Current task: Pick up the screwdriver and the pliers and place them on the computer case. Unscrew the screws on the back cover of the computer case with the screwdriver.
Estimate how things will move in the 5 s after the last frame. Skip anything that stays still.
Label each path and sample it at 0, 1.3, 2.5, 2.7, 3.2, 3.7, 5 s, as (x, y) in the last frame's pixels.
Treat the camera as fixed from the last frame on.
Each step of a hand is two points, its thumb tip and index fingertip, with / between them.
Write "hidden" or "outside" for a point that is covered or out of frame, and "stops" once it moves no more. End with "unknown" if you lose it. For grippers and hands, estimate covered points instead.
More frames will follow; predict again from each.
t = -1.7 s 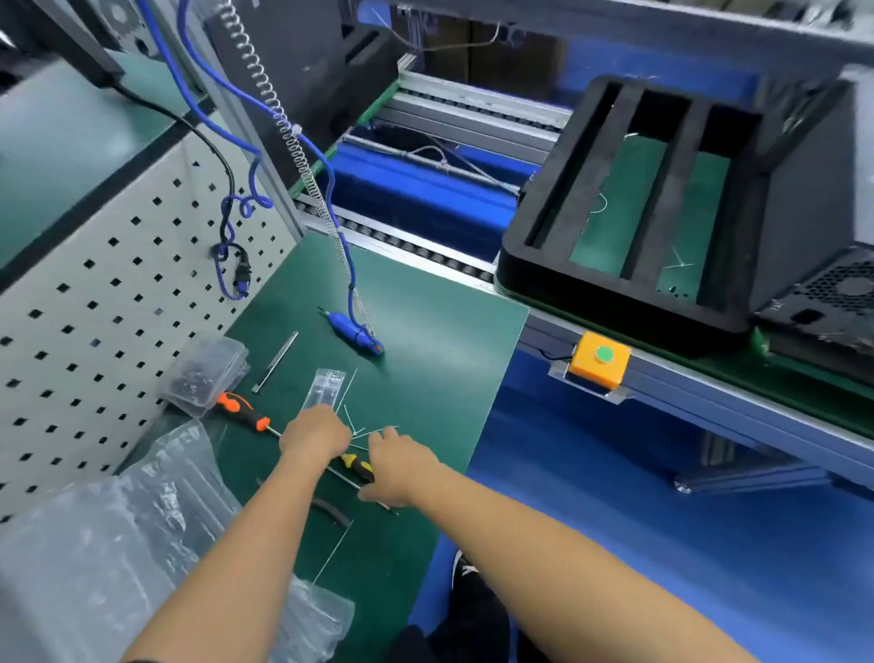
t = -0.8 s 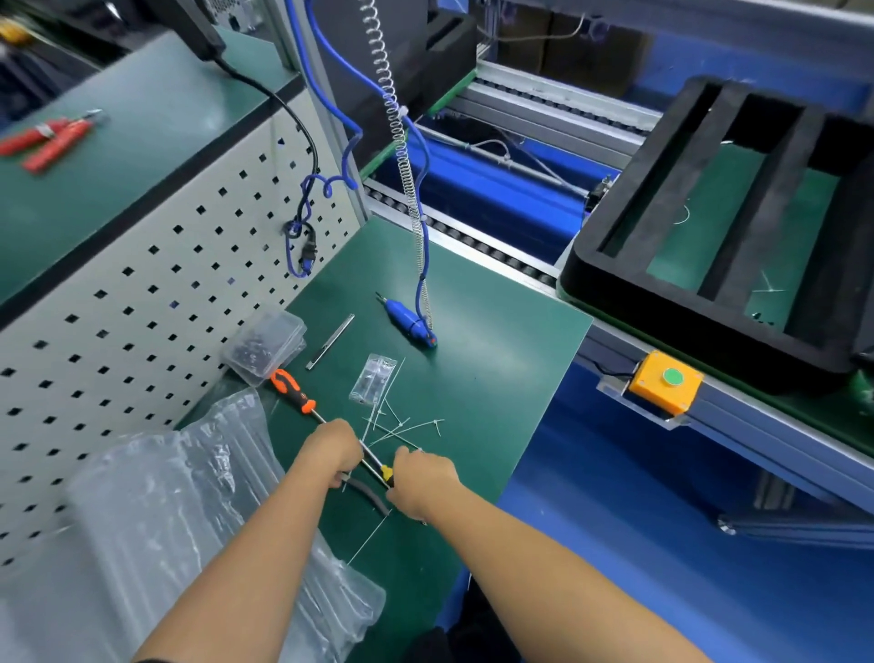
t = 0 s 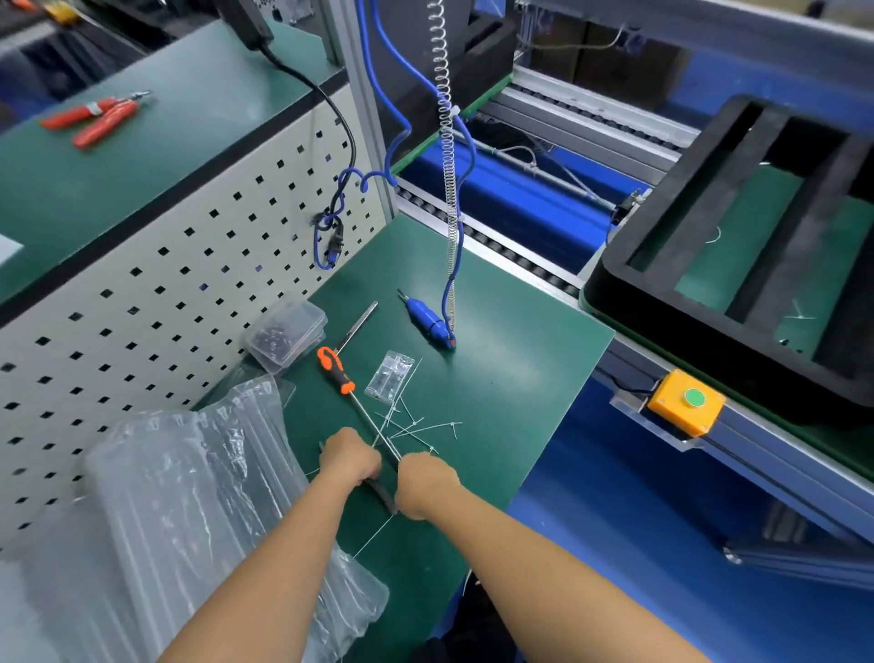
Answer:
orange-handled long screwdriver: (347, 390) (750, 340) outside outside outside outside hidden
yellow and black screwdriver: (397, 458) (814, 458) outside outside outside outside hidden
gray-handled pliers: (374, 485) hidden outside outside hidden hidden hidden
left hand: (367, 471)/(362, 465) (751, 388)/(752, 400) outside outside outside outside outside
right hand: (401, 490)/(411, 485) (810, 484)/(829, 497) outside outside outside outside outside

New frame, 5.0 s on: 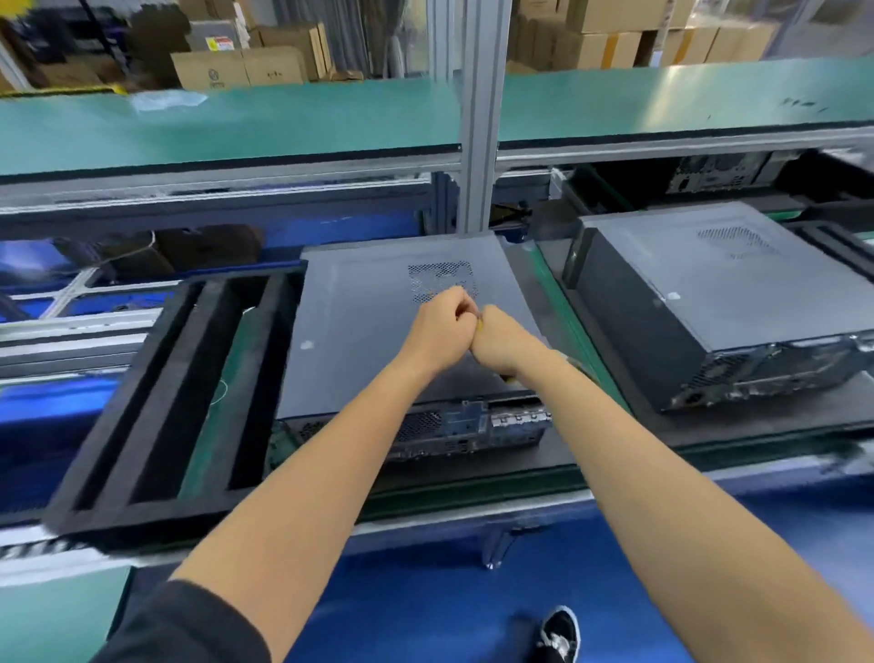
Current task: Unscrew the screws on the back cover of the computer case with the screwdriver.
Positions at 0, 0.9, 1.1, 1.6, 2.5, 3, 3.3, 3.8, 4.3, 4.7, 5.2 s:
yellow and black screwdriver: hidden (565, 425) (567, 432) (566, 436) (557, 427) (557, 422) (560, 446) (568, 460) stops
left hand: (459, 318)/(473, 318) (534, 398)/(540, 383) (534, 395)/(541, 388) (539, 393)/(540, 390) (525, 392)/(537, 387) (542, 405)/(533, 423) (563, 410)/(554, 421) (561, 405)/(557, 414) (544, 408)/(561, 415) (555, 400)/(551, 405) (549, 400)/(550, 401)
right hand: (474, 334)/(473, 337) (568, 432)/(566, 447) (570, 439)/(568, 454) (563, 436)/(563, 446) (545, 438)/(555, 456) (543, 447)/(551, 445) (553, 452)/(564, 425) (541, 485)/(565, 481) (554, 469)/(546, 475) (530, 465)/(545, 474) (549, 483)/(564, 479)

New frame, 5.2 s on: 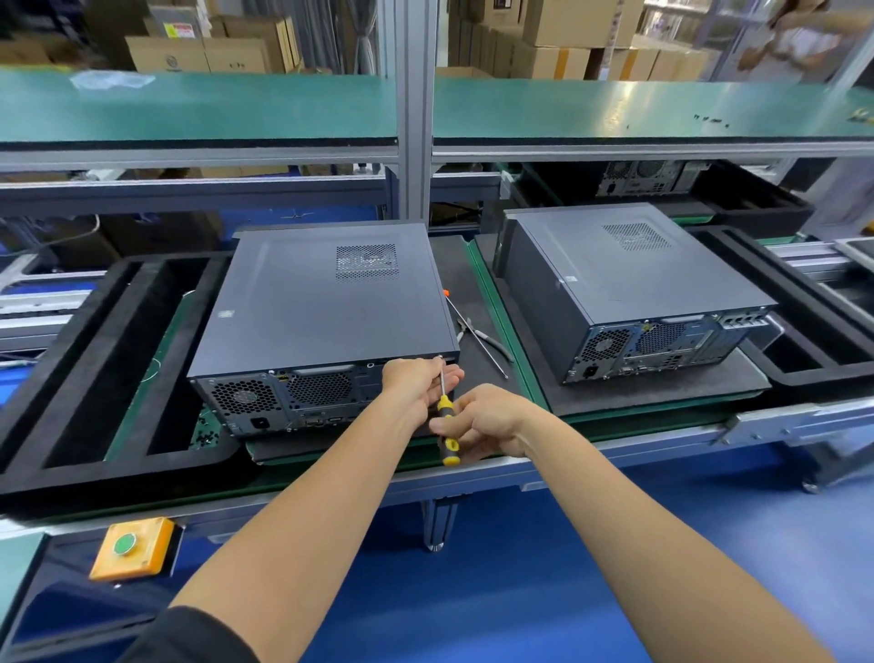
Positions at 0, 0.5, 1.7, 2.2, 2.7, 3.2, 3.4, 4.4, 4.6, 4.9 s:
yellow and black screwdriver: (445, 409) (457, 408) (171, 327) (161, 333) (226, 423) (254, 441) (263, 434) (252, 435) (257, 440) (261, 437)
left hand: (442, 362)/(445, 364) (444, 357)/(448, 361) (144, 337)/(145, 344) (161, 303)/(166, 320) (228, 387)/(220, 413) (255, 395)/(265, 413) (262, 391)/(271, 406) (272, 387)/(278, 388) stops
right hand: (429, 429)/(442, 426) (443, 422)/(437, 422) (176, 343)/(160, 342) (145, 320)/(150, 340) (214, 409)/(199, 432) (242, 425)/(226, 418) (250, 421)/(239, 410) (254, 432)/(233, 439) (262, 447)/(235, 469) (246, 447)/(253, 460)

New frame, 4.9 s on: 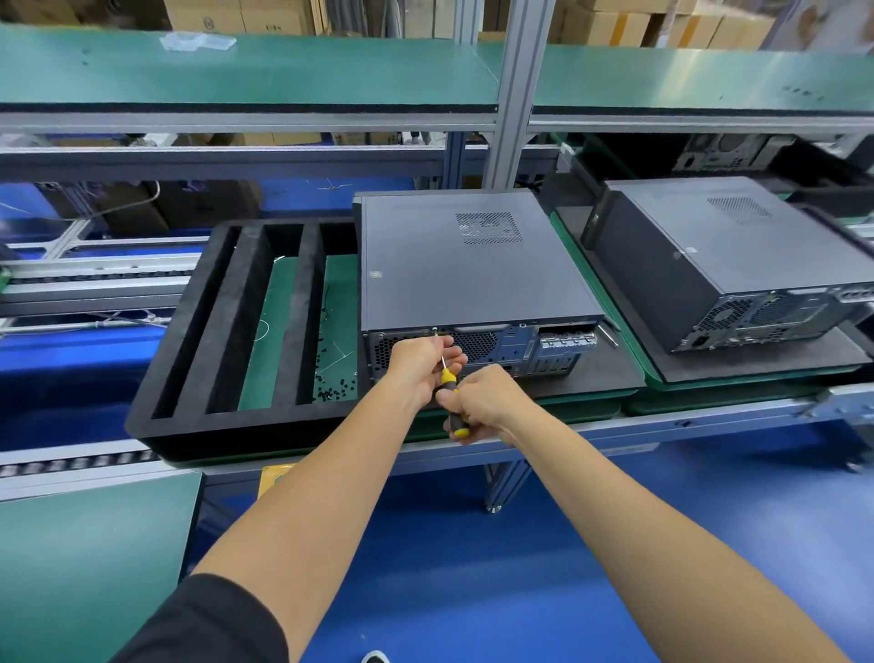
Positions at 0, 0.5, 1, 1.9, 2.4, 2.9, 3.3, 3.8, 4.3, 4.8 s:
yellow and black screwdriver: (449, 384) (448, 381) (441, 381) (442, 382) (447, 379) (444, 377) (458, 378) (417, 314) (328, 254) (355, 225)
left hand: (436, 344)/(451, 343) (434, 347)/(452, 344) (441, 349)/(444, 349) (435, 343)/(449, 344) (440, 328)/(444, 338) (439, 326)/(441, 338) (450, 325)/(456, 328) (353, 292)/(355, 292) (313, 291)/(314, 292) (342, 230)/(352, 230)
right hand: (436, 393)/(444, 405) (439, 400)/(430, 407) (441, 394)/(427, 400) (447, 401)/(433, 401) (424, 398)/(437, 407) (419, 395)/(445, 397) (431, 394)/(454, 393) (397, 318)/(409, 327) (317, 263)/(323, 269) (350, 221)/(352, 238)

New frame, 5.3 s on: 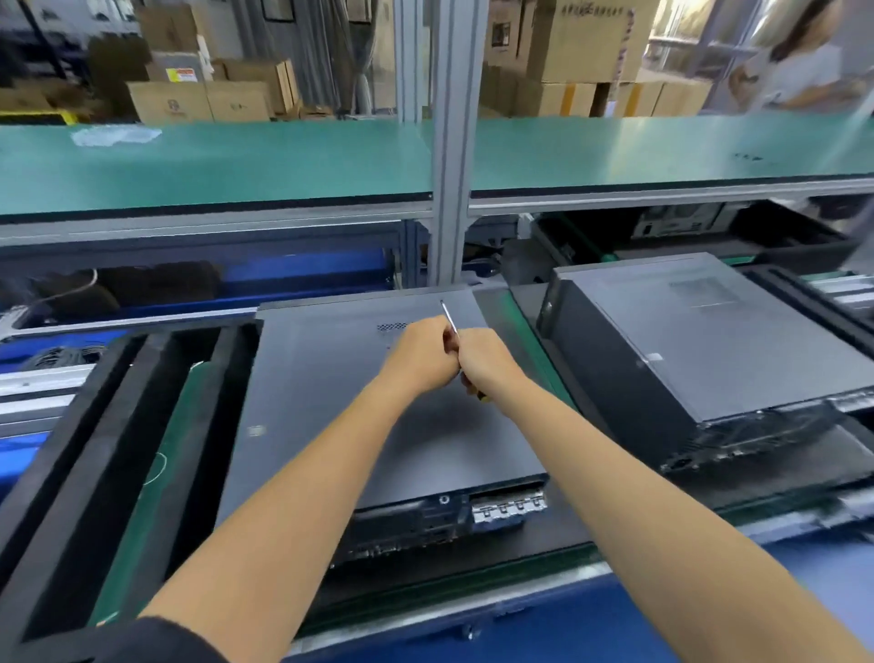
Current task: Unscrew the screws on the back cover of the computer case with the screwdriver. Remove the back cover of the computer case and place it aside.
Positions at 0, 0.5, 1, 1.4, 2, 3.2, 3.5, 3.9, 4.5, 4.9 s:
yellow and black screwdriver: (457, 342) (548, 411) (516, 412) (516, 412) hidden hidden hidden hidden hidden hidden
left hand: (446, 347)/(447, 350) (530, 363)/(530, 367) (514, 345)/(522, 348) (470, 354)/(470, 338) (357, 452)/(362, 440) (353, 498)/(363, 433) (355, 498)/(365, 432) (366, 503)/(367, 440) (350, 505)/(364, 437) (336, 486)/(363, 422)
right hand: (462, 350)/(455, 365) (541, 386)/(549, 389) (533, 370)/(530, 374) (479, 352)/(482, 336) (352, 489)/(363, 441) (356, 495)/(381, 436) (369, 494)/(381, 435) (386, 493)/(379, 444) (373, 532)/(377, 481) (497, 412)/(519, 398)

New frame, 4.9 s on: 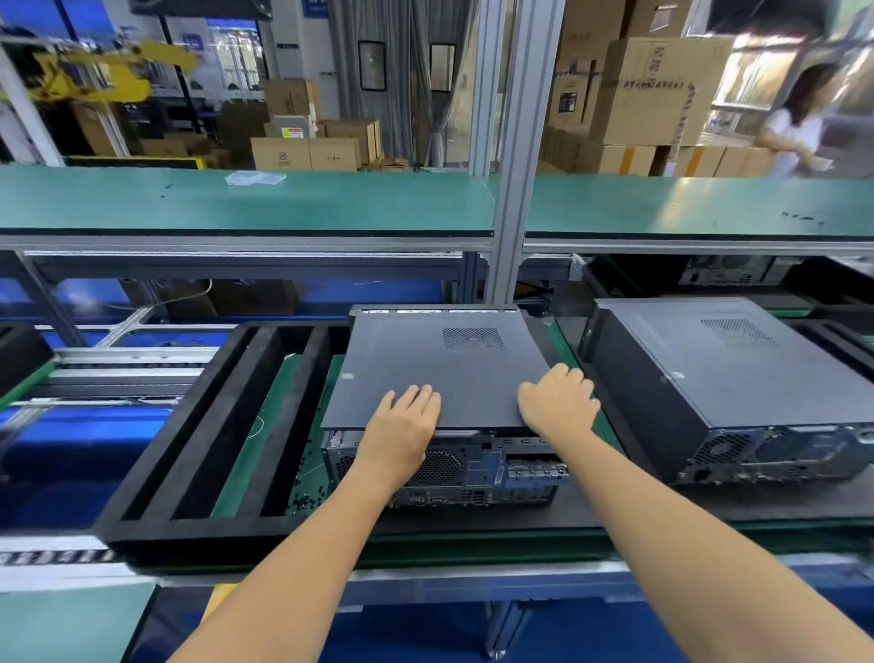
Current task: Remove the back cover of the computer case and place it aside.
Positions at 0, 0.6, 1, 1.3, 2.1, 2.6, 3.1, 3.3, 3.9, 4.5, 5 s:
gray computer case cover panel: (440, 366) (439, 375) (436, 368) (427, 349) (234, 329) (199, 354) (196, 358) (191, 360) (147, 357) (70, 388) (54, 388)
left hand: (409, 427)/(434, 383) (413, 439)/(439, 389) (413, 442)/(441, 386) (400, 432)/(428, 372) (219, 405)/(233, 345) (196, 430)/(207, 369) (187, 437)/(203, 378) (183, 441)/(198, 381) (164, 439)/(167, 409) (89, 452)/(88, 451) (121, 480)/(85, 536)
right hand: (535, 389)/(553, 383) (545, 388)/(544, 398) (552, 360)/(552, 365) (546, 342)/(547, 351) (321, 302)/(323, 303) (263, 321)/(285, 315) (256, 327)/(285, 314) (249, 327)/(274, 317) (167, 329)/(155, 321) (63, 368)/(82, 355) (97, 380)/(97, 388)

